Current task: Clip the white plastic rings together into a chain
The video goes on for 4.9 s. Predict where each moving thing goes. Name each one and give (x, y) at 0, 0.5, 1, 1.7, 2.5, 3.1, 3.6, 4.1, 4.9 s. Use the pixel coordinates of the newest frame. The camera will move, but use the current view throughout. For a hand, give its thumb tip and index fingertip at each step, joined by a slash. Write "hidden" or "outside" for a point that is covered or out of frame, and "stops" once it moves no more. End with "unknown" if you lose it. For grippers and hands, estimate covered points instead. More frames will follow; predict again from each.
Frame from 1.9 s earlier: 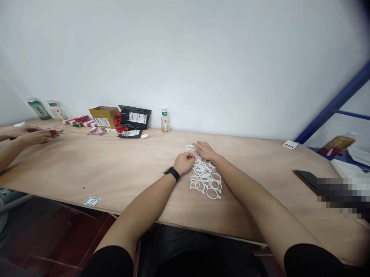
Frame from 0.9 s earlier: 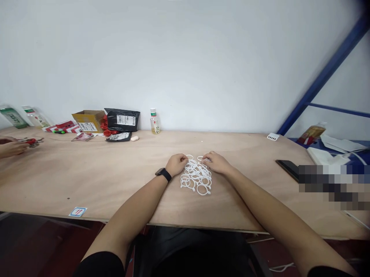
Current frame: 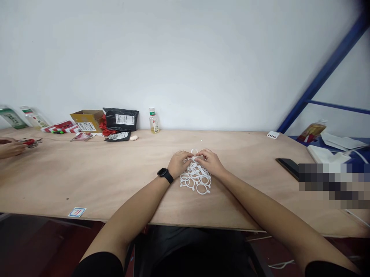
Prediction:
white plastic ring: hidden hidden hidden (207, 161) (195, 156) (196, 159) hidden hidden hidden
white plastic ring: hidden hidden hidden hidden hidden hidden (208, 157) (208, 158) (195, 157)
right hand: (196, 158)/(195, 156) (196, 157)/(195, 158) (196, 157)/(195, 158) (213, 161)/(206, 160) (197, 159)/(197, 159) (197, 160)/(196, 160) (206, 154)/(205, 154) (207, 158)/(205, 156) (197, 158)/(195, 158)

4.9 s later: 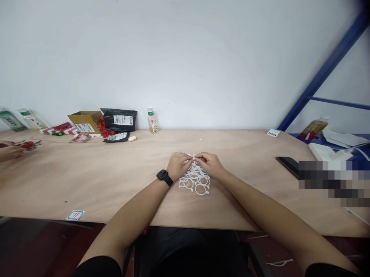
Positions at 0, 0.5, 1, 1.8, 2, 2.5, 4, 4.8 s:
white plastic ring: (213, 166) (213, 166) (213, 166) (200, 160) (195, 161) (195, 159) hidden hidden
right hand: (195, 159)/(193, 158) (195, 158)/(194, 158) (205, 156)/(203, 153) (202, 158)/(199, 156) (197, 160)/(193, 160) (198, 159)/(194, 157) (196, 162)/(193, 161) (200, 162)/(197, 163)

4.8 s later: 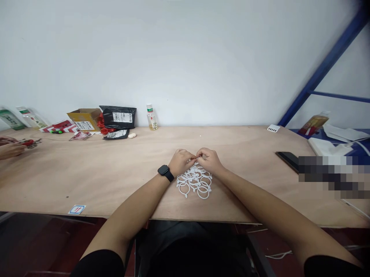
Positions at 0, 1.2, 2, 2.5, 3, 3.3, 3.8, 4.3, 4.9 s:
white plastic ring: (196, 161) (206, 146) stops
white plastic ring: hidden (194, 160) (196, 158) (196, 153) (204, 148) (206, 144) stops
white plastic ring: hidden hidden hidden hidden (193, 162) (191, 161) (191, 159) (194, 156) (193, 150)
left hand: (196, 160)/(196, 160) (193, 157)/(194, 159) (196, 159)/(196, 160) (193, 155)/(194, 154) (187, 162)/(191, 163) (187, 160)/(191, 160) (188, 158)/(191, 156) (189, 155)/(191, 152) (186, 156)/(190, 150)
right hand: (200, 158)/(197, 158) (198, 158)/(195, 159) (198, 158)/(195, 157) (201, 154)/(197, 150) (202, 152)/(199, 151) (194, 161)/(191, 159) (196, 160)/(194, 162) (196, 155)/(196, 156) (198, 154)/(197, 155)

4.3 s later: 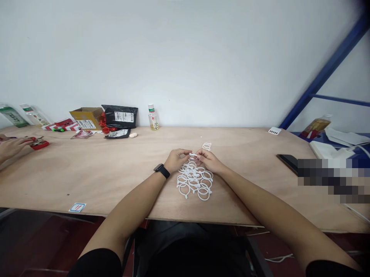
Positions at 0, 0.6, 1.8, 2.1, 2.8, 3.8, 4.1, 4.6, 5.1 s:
white plastic ring: (194, 156) (194, 151) (193, 158) (194, 158) (195, 158) (194, 147) stops
white plastic ring: hidden hidden hidden hidden hidden (185, 161) (185, 161) (185, 159) (192, 157)
left hand: (189, 155)/(192, 152) (186, 156)/(190, 150) (192, 155)/(192, 158) (193, 156)/(193, 159) (195, 157)/(193, 161) (177, 155)/(179, 155) (179, 161)/(180, 159) (183, 156)/(185, 155) (192, 157)/(193, 156)
right hand: (196, 155)/(196, 157) (198, 154)/(197, 155) (197, 156)/(194, 158) (197, 156)/(195, 159) (199, 157)/(196, 160) (198, 159)/(194, 158) (199, 158)/(194, 157) (194, 163)/(193, 164) (194, 157)/(193, 155)

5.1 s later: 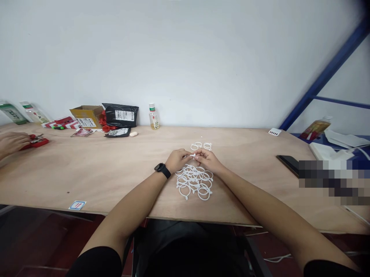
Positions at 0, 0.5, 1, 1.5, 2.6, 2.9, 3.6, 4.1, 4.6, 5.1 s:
white plastic ring: (193, 156) (195, 158) (197, 148) (193, 154) (197, 154) (201, 146) (199, 145) stops
white plastic ring: hidden hidden hidden hidden hidden (189, 166) (193, 159) (194, 159) (197, 155) (201, 151)
left hand: (192, 156)/(194, 155) (196, 160)/(194, 161) (186, 151)/(189, 144) (193, 150)/(190, 148) (195, 157)/(194, 154) (191, 168)/(193, 165) (191, 157)/(192, 156) (193, 157)/(192, 156) (195, 160)/(194, 156) (192, 160)/(192, 160)
right hand: (195, 157)/(193, 155) (198, 159)/(196, 160) (202, 150)/(199, 143) (194, 159)/(191, 152) (201, 152)/(197, 149) (205, 149)/(204, 142) (196, 157)/(193, 158) (196, 157)/(193, 156) (202, 153)/(196, 151) (201, 165)/(195, 165)

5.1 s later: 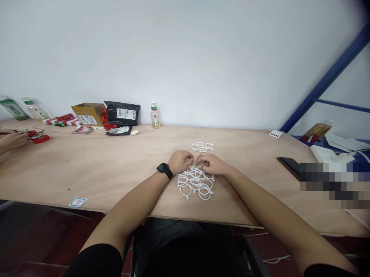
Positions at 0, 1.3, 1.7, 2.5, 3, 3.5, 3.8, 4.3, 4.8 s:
white plastic ring: (194, 167) (193, 160) (200, 154) hidden hidden hidden hidden hidden hidden
white plastic ring: hidden hidden hidden (195, 161) (196, 162) (198, 161) (202, 147) hidden hidden
white plastic ring: hidden hidden hidden hidden hidden hidden (183, 164) (191, 161) (197, 160)
right hand: (202, 165)/(196, 165) (195, 160)/(195, 162) (201, 155)/(199, 151) (198, 157)/(196, 160) (198, 159)/(197, 161) (202, 159)/(199, 161) (205, 152)/(200, 145) (196, 158)/(192, 156) (200, 159)/(195, 158)

